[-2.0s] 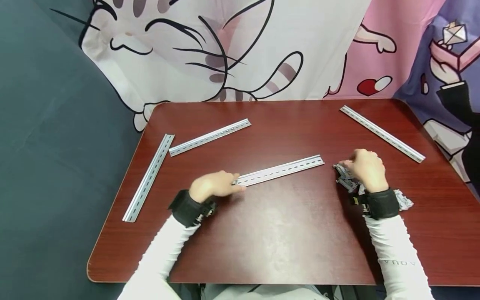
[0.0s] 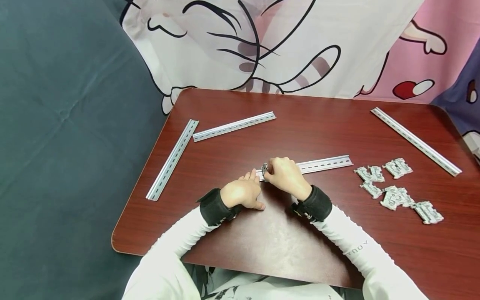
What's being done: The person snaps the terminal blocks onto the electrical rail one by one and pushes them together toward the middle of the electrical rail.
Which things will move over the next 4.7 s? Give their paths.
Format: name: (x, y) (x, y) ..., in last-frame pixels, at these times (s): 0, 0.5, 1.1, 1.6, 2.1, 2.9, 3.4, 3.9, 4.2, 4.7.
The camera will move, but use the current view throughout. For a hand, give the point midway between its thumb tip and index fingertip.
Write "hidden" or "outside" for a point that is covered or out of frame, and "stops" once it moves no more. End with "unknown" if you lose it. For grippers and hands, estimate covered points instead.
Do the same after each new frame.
gray terminal block: (362, 173) (362, 173) (362, 173) (362, 173) (364, 175) (354, 169) (332, 168) (313, 170) (300, 169) (282, 170)
right hand: (263, 175) (261, 176) (260, 177) (280, 163) (356, 173) (348, 169) (327, 166) (309, 168) (296, 168) (279, 167)

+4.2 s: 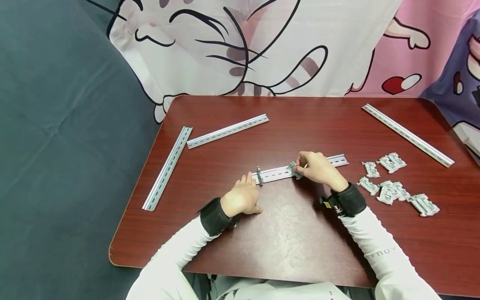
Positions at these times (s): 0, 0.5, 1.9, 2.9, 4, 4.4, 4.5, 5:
gray terminal block: (295, 170) (277, 171) stops
right hand: (291, 168) (274, 169) (270, 175) (269, 172) (368, 163) (368, 168) (366, 168) (361, 164)

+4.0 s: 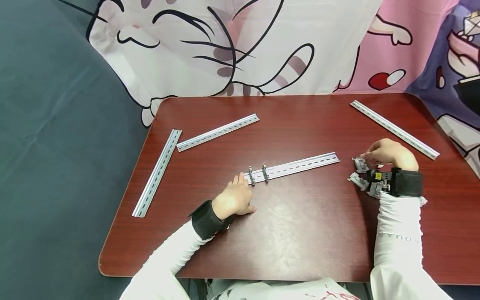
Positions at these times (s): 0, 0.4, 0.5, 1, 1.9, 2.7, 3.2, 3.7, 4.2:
gray terminal block: (360, 164) (358, 164) (355, 163) (352, 161) (323, 160) (320, 160) (320, 160) (319, 159) (315, 160)
right hand: (356, 160) (356, 164) (355, 164) (349, 160) (319, 157) (316, 156) (316, 157) (317, 163) (313, 162)

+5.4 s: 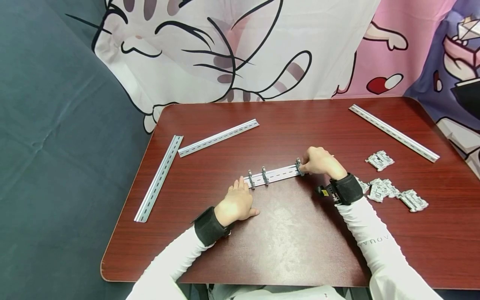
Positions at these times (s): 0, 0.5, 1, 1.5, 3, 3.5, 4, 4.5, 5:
gray terminal block: (265, 176) (265, 176) (265, 176) (265, 176) (280, 170) (280, 170) (283, 168) (288, 167) (289, 166)
right hand: (298, 170) (292, 172) (309, 149) (280, 165) (278, 176) (279, 173) (282, 172) (287, 171) (288, 170)

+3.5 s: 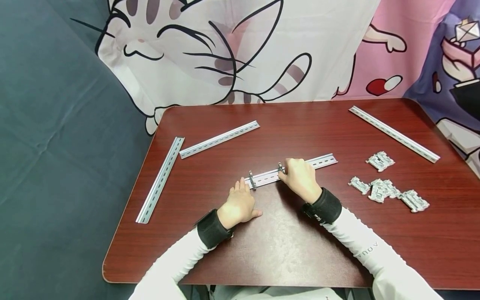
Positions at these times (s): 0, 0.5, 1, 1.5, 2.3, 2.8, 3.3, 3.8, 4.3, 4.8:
gray terminal block: (281, 171) (284, 169) (288, 167) stops
right hand: (279, 174) (283, 173) (288, 171) (289, 171) (290, 170) (290, 170) (271, 176) (250, 186) (249, 188) (255, 186)

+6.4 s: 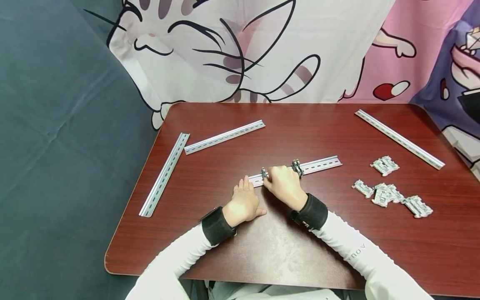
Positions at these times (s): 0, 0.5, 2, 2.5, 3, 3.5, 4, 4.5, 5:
slotted silver DIN rail: (293, 172) (293, 172) (293, 172) (293, 172) (293, 172) (293, 172) (293, 172) (300, 167) (302, 155)
gray terminal block: (265, 176) (267, 175) (287, 169) (290, 168) (293, 167) (294, 167) (294, 169) (295, 166) (300, 153)
gray terminal block: (295, 169) (295, 169) hidden hidden hidden (297, 166) (297, 169) (298, 165) (303, 153)
gray terminal block: (299, 168) (299, 168) (299, 168) (299, 168) (299, 168) (299, 168) (299, 168) (302, 165) (307, 152)
right hand: (264, 181) (266, 180) (286, 174) (289, 173) (292, 173) (295, 172) (308, 167) (311, 170) (317, 159)

